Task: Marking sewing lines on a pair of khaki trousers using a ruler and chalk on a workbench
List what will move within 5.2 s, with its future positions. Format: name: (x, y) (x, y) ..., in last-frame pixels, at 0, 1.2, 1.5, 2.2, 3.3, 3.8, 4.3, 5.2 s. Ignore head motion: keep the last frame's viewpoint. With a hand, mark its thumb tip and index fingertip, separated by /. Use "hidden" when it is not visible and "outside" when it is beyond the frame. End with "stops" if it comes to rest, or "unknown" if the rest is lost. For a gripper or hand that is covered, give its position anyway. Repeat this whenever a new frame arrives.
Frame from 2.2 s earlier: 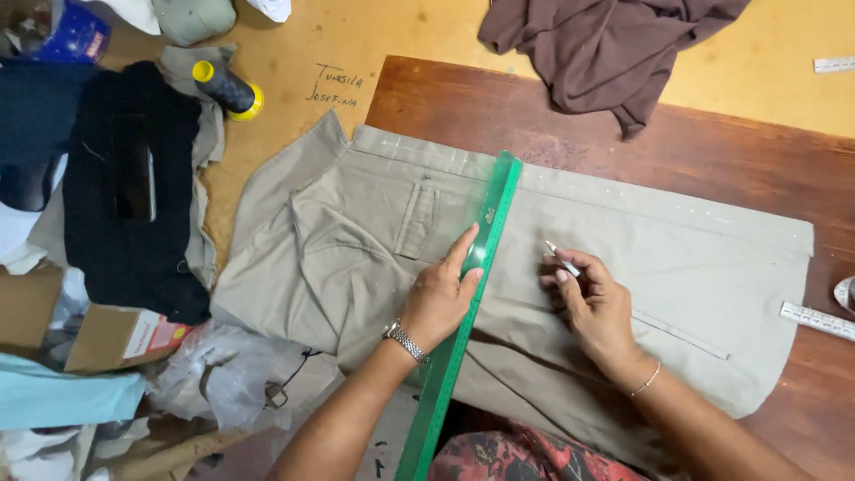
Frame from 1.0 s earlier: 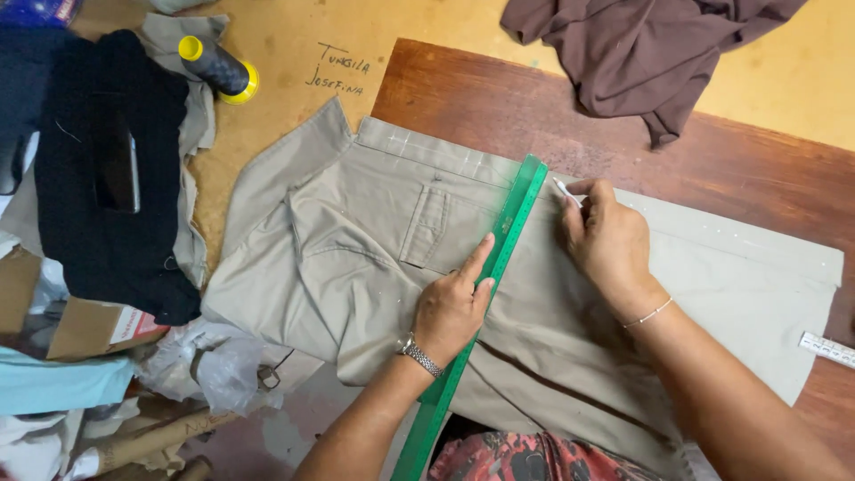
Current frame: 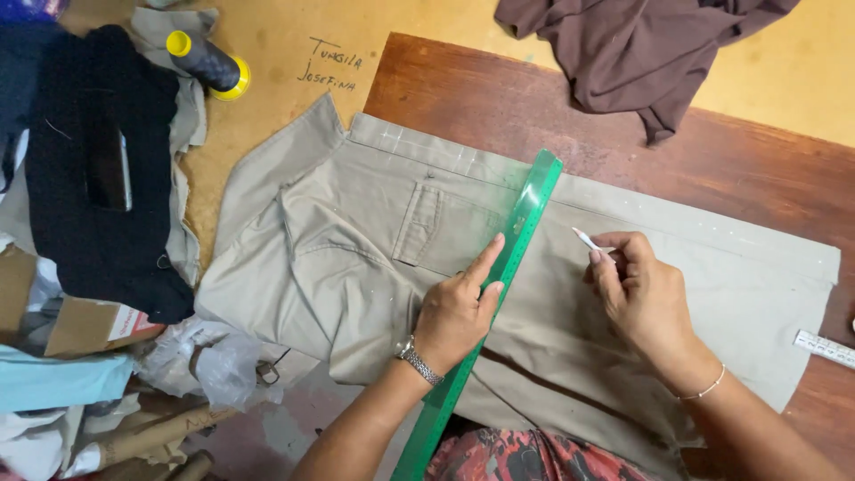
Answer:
green plastic ruler: (476, 322) (480, 323) (480, 324) (472, 325) (542, 358) (539, 361) (551, 359) (552, 355)
white chalk pencil: (592, 244) (576, 200) (570, 185) (579, 295) (687, 309) (683, 310) (677, 289) (638, 205)
left hand: (494, 284)/(501, 233) (501, 285)/(507, 236) (499, 285)/(504, 236) (493, 286)/(495, 237) (562, 310)/(570, 262) stops
right hand: (594, 258)/(593, 244) (578, 212)/(583, 202) (570, 197)/(577, 189) (587, 309)/(588, 295) (701, 322)/(686, 301) (696, 323)/(680, 302) (689, 300)/(672, 276) (641, 217)/(640, 199)

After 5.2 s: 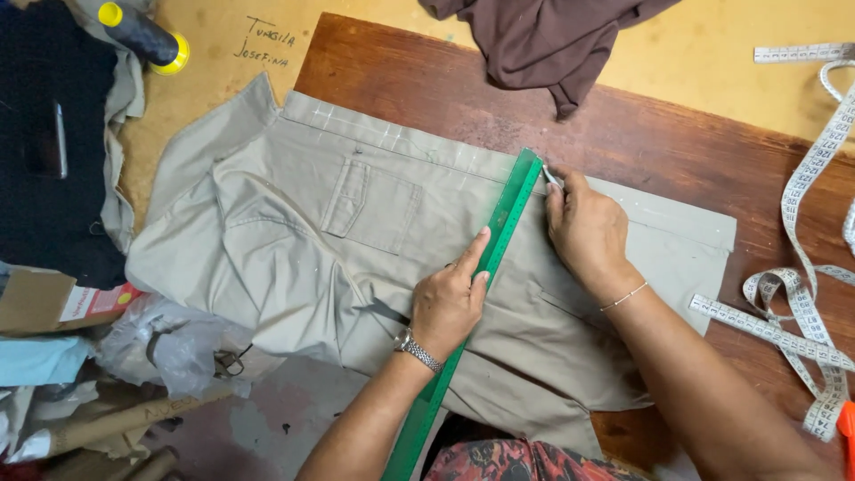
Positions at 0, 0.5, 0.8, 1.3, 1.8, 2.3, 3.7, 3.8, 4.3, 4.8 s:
green plastic ruler: (461, 318) (467, 318) (468, 319) (468, 320) (468, 320) (479, 323) (481, 323) (480, 322) (461, 321) (519, 342)
white chalk pencil: (550, 178) (550, 179) (549, 180) (551, 181) (543, 192) (579, 232) (563, 184) (556, 205) (639, 320) (649, 319)
left hand: (479, 275)/(485, 228) (484, 277)/(493, 227) (487, 277)/(497, 227) (487, 278)/(496, 228) (486, 278)/(495, 228) (501, 282)/(508, 232) (503, 282)/(511, 230) (502, 282)/(511, 231) (480, 287)/(480, 238) (542, 313)/(551, 262)
right hand: (553, 189)/(554, 173) (551, 192)/(553, 174) (550, 191)/(552, 173) (553, 194)/(556, 177) (543, 208)/(547, 192) (584, 250)/(579, 221) (563, 198)/(563, 182) (556, 221)/(556, 207) (646, 339)/(634, 300) (653, 333)/(639, 302)

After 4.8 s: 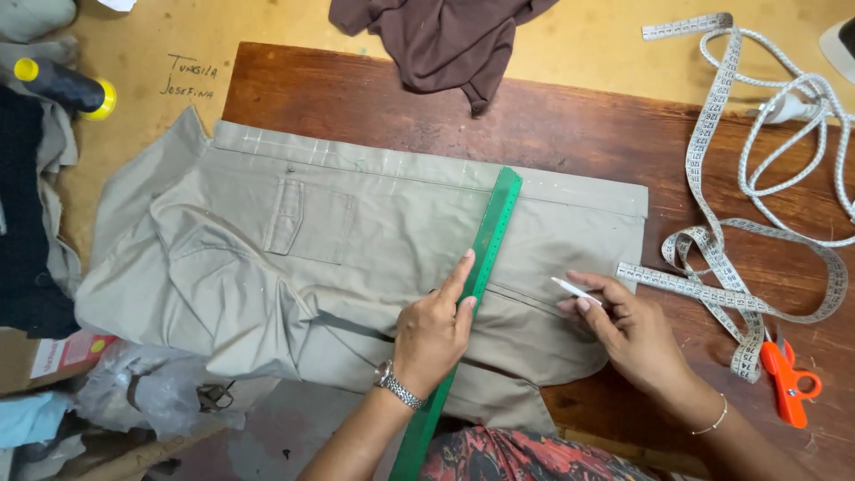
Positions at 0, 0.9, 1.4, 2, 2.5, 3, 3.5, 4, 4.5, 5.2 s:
green plastic ruler: (453, 330) (469, 321) (468, 323) (467, 321) (463, 321) (486, 317) (476, 332) (487, 324) (486, 322) (478, 331)
white chalk pencil: (576, 291) (558, 237) (548, 181) (538, 180) (550, 250) (584, 210) (569, 207) (554, 186) (552, 185) (539, 303)
left hand: (473, 299)/(473, 250) (485, 282)/(487, 233) (485, 282)/(486, 235) (486, 283)/(487, 234) (484, 283)/(482, 233) (496, 284)/(497, 234) (491, 291)/(491, 240) (501, 286)/(504, 236) (501, 286)/(504, 236) (492, 287)/(488, 242)
right hand: (580, 304)/(567, 277) (571, 250)/(561, 233) (554, 193)/(547, 169) (539, 193)/(535, 171) (565, 267)/(551, 230) (592, 222)/(581, 198) (577, 221)/(567, 197) (560, 197)/(555, 176) (559, 196)/(554, 174) (553, 325)/(536, 290)

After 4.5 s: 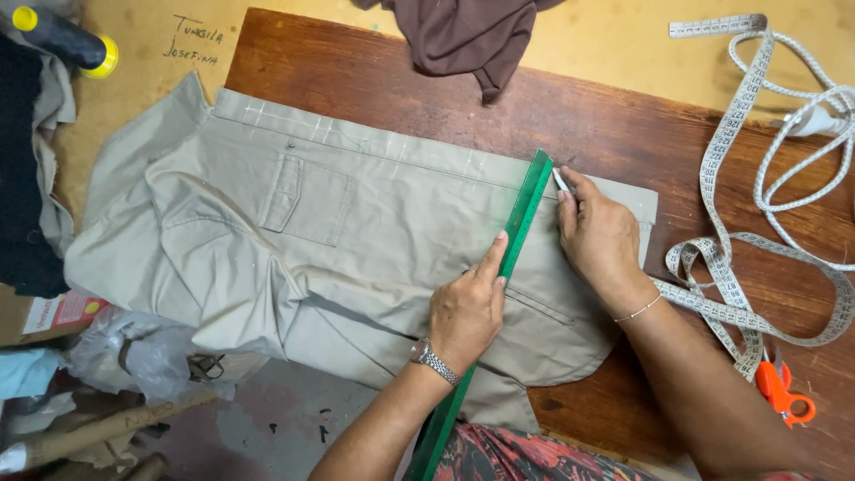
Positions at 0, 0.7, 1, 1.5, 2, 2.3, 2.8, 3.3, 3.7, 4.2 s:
green plastic ruler: (480, 319) (471, 328) (364, 354) outside outside outside (282, 200) (384, 83) (225, 124) (225, 124)
white chalk pencil: (561, 183) (536, 304) (552, 391) (520, 425) (425, 450) outside (259, 462) (316, 403) (359, 358) hidden
khaki garment: (358, 251) (358, 251) (358, 251) (358, 251) (358, 251) (358, 251) (358, 251) (358, 251) (347, 257) (339, 255)
left hand: (499, 282)/(506, 231) (489, 283)/(490, 236) (365, 329)/(339, 280) (319, 441)/(293, 408) outside/(270, 474) outside (184, 391)/(194, 376) (168, 340)/(172, 341) (179, 221)/(188, 225) (177, 220)/(186, 228)
right hand: (567, 195)/(564, 172) (548, 327)/(534, 289) (569, 402)/(548, 387) (531, 434)/(519, 430) outside/(407, 460) outside (414, 273)/(436, 261) (500, 191)/(499, 181) (352, 356)/(354, 341) (291, 376)/(298, 369)

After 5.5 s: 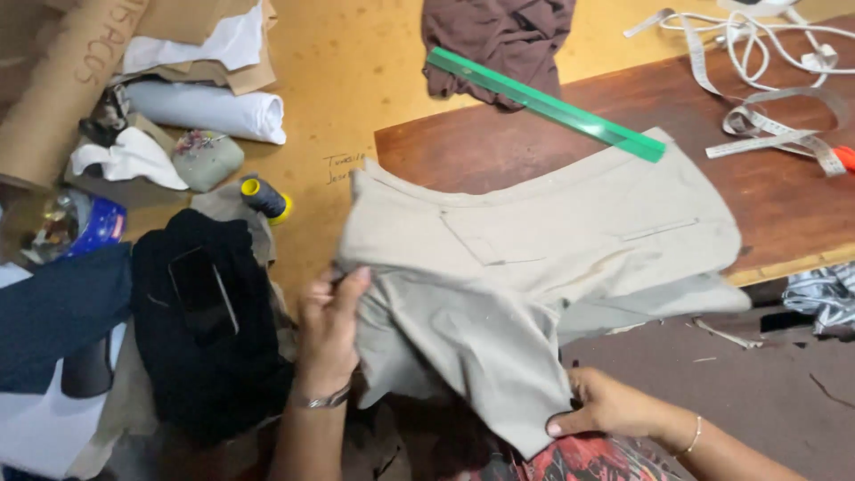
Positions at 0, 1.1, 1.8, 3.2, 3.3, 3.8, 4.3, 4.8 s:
white chalk pencil: hidden hidden (696, 177) (608, 304) (605, 304) hidden hidden hidden
khaki garment: (521, 274) (306, 271) (329, 279) (323, 294) (323, 300) (304, 327) (324, 287) (314, 293)
left hand: (364, 274)/(372, 273) (123, 365)/(127, 391) (439, 307)/(433, 276) (491, 330)/(488, 322) (454, 351)/(453, 339) outside (330, 352)/(323, 355) (281, 380)/(313, 367)
right hand: (548, 425)/(539, 408) (630, 258)/(629, 244) (657, 186)/(668, 190) (594, 326)/(585, 283) (578, 327)/(566, 283) (435, 314)/(426, 306) (461, 253)/(427, 238) (386, 396)/(381, 389)

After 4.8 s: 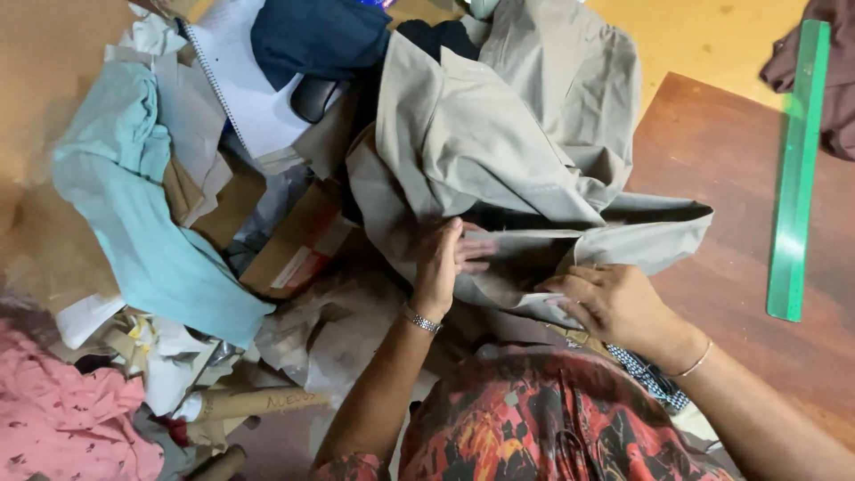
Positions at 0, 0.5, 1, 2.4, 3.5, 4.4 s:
green plastic ruler: (799, 167) (799, 167) (799, 167) (798, 166) (808, 357) (852, 349)
white chalk pencil: hidden (583, 260) (628, 273) hidden hidden outside
khaki garment: (508, 174) (506, 173) (512, 166) (556, 165) (560, 130) (561, 129)
left hand: (462, 220)/(481, 231) (501, 276)/(521, 257) (567, 290)/(553, 239) (753, 255)/(777, 232) (764, 256)/(781, 259) (755, 261)/(774, 263)
right hand: (551, 303)/(545, 294) (537, 273)/(552, 262) (578, 274)/(589, 270) (792, 217)/(835, 210) (843, 480)/outside outside

